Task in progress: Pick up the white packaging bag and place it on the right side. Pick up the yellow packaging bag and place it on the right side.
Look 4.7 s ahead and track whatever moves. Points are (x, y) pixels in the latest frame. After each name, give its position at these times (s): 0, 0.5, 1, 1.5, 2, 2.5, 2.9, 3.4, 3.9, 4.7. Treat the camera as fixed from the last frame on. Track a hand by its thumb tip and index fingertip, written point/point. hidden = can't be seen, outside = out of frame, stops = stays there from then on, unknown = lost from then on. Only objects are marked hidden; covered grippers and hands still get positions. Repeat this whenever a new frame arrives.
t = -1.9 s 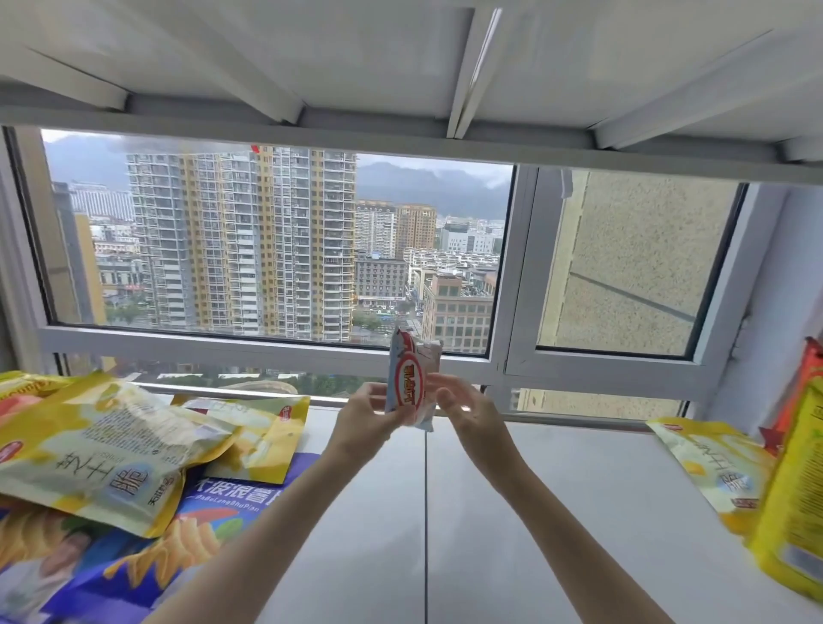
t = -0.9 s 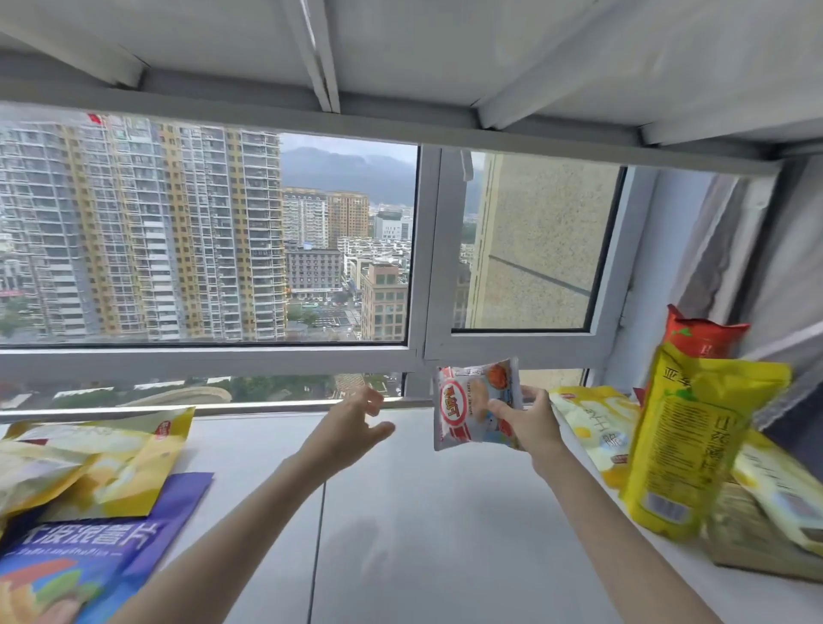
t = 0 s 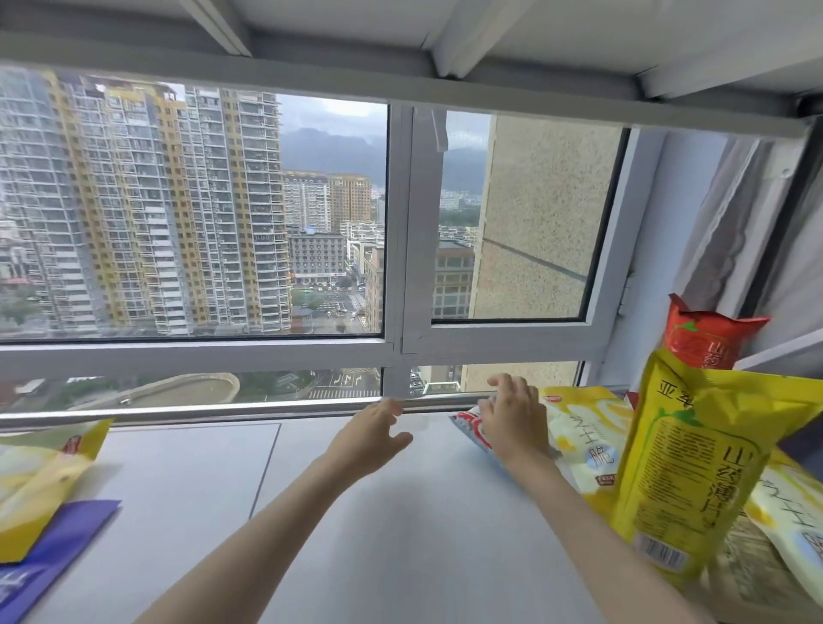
yellow cheese crisp bag: (15, 466) (15, 466) (15, 466) (15, 466) outside outside (138, 340) (165, 302) (182, 311) (324, 338)
left hand: (410, 427)/(400, 405) (147, 455)/(141, 429) outside outside outside outside outside (58, 385)/(49, 351) outside (175, 404)/(173, 372)
right hand: (489, 393)/(493, 378) (247, 416)/(253, 405) outside outside outside outside (18, 412)/(68, 381) (65, 421)/(53, 355) (72, 420)/(167, 374) (316, 404)/(323, 396)

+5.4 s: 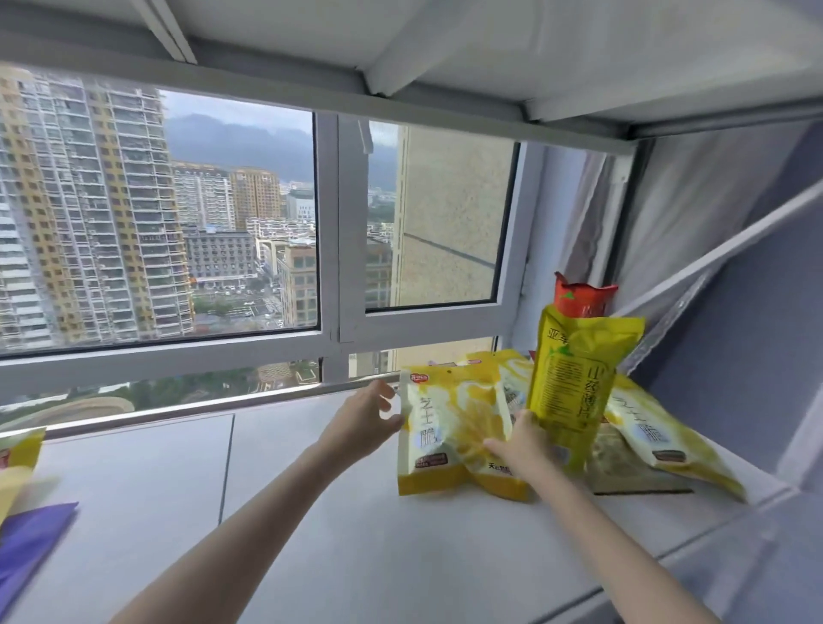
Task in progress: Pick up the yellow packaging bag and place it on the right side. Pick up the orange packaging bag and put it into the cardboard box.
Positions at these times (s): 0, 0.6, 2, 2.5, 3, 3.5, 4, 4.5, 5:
left hand: (403, 410)/(392, 389) (377, 409)/(367, 393) outside outside outside outside outside outside unknown
right hand: (486, 439)/(516, 417) (448, 399)/(441, 385) outside outside outside outside outside unknown

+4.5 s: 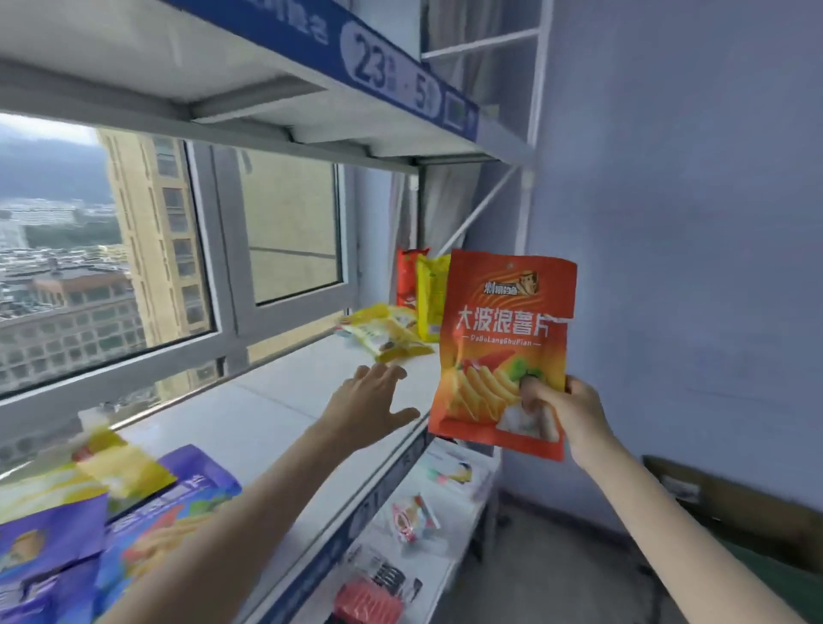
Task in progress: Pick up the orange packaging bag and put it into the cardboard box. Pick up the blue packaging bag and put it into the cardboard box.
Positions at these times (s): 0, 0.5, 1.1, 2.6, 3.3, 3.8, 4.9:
orange potato chip bag: (504, 352) (766, 373) outside (690, 536) (688, 499) stops
left hand: (419, 405)/(404, 367) (672, 393)/(651, 371) (740, 386)/(731, 371) (676, 512)/(665, 508) (688, 455)/(677, 451) (689, 334)/(674, 325) (297, 435)/(247, 433)
right hand: (519, 384)/(524, 378) (779, 405)/(789, 401) outside (703, 544)/(704, 550) (717, 471)/(715, 474) (720, 337)/(717, 334) (349, 370)/(332, 364)

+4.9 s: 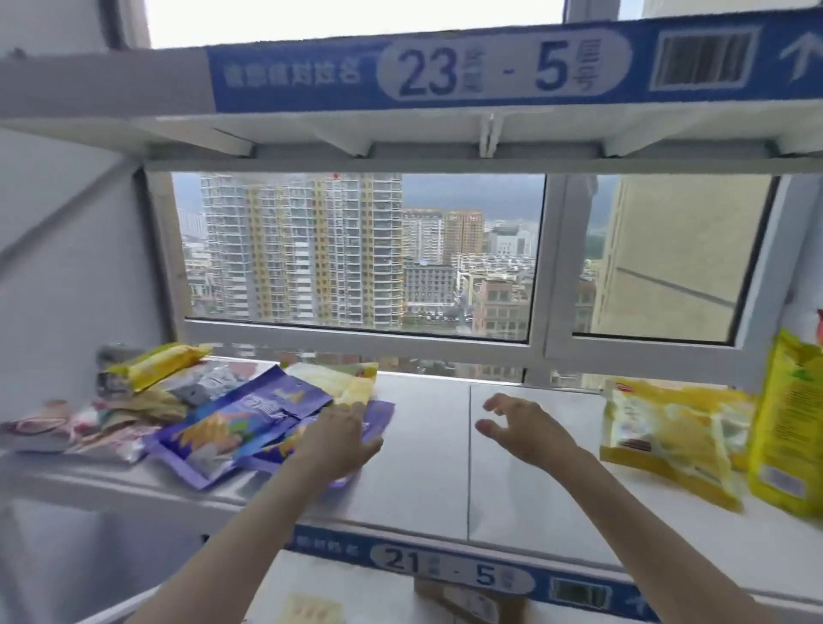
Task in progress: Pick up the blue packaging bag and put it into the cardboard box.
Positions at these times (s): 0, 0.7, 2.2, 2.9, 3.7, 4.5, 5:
blue potato chip bag: (238, 427) (241, 423) (237, 340) outside hidden hidden hidden
left hand: (378, 434)/(364, 407) (228, 406)/(202, 397) (236, 363)/(228, 335) (678, 492)/(673, 442) unknown
right hand: (477, 420)/(484, 406) (320, 410)/(324, 422) (305, 361)/(297, 363) outside unknown

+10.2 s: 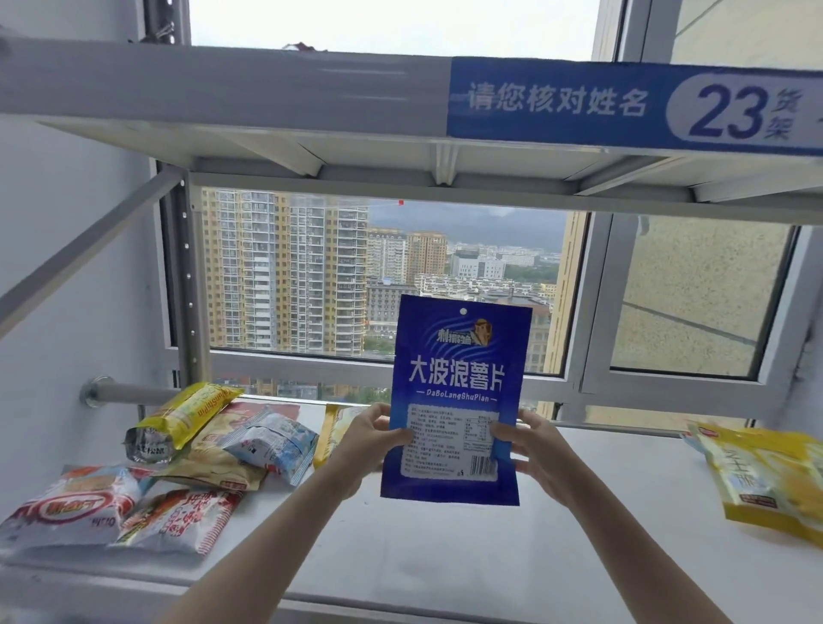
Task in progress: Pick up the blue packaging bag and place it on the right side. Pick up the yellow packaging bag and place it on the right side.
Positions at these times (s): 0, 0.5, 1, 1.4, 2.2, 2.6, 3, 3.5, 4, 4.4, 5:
blue potato chip bag: (457, 400) (458, 409) (662, 444) (804, 505) (792, 484) stops
yellow cheese crisp bag: (337, 431) (337, 431) (337, 431) (337, 431) (337, 431) (337, 431) (386, 449) (388, 456) (402, 416) (426, 381) (437, 356)
left hand: (421, 427)/(411, 414) (426, 431)/(415, 418) (564, 444)/(552, 424) (712, 463)/(689, 440) (521, 413)/(499, 388) (370, 438)/(345, 410) (368, 436)/(334, 418) (370, 409)/(348, 400) (388, 415)/(372, 409) (412, 389)/(400, 384) (447, 379)/(430, 372)
right hand: (478, 425)/(482, 413) (476, 425)/(475, 410) (680, 452)/(693, 452) outside (561, 409)/(562, 396) (442, 421)/(447, 415) (438, 432)/(448, 432) (432, 442)/(440, 454) (431, 421)/(448, 411) (458, 382)/(458, 379) (448, 365)/(448, 356)

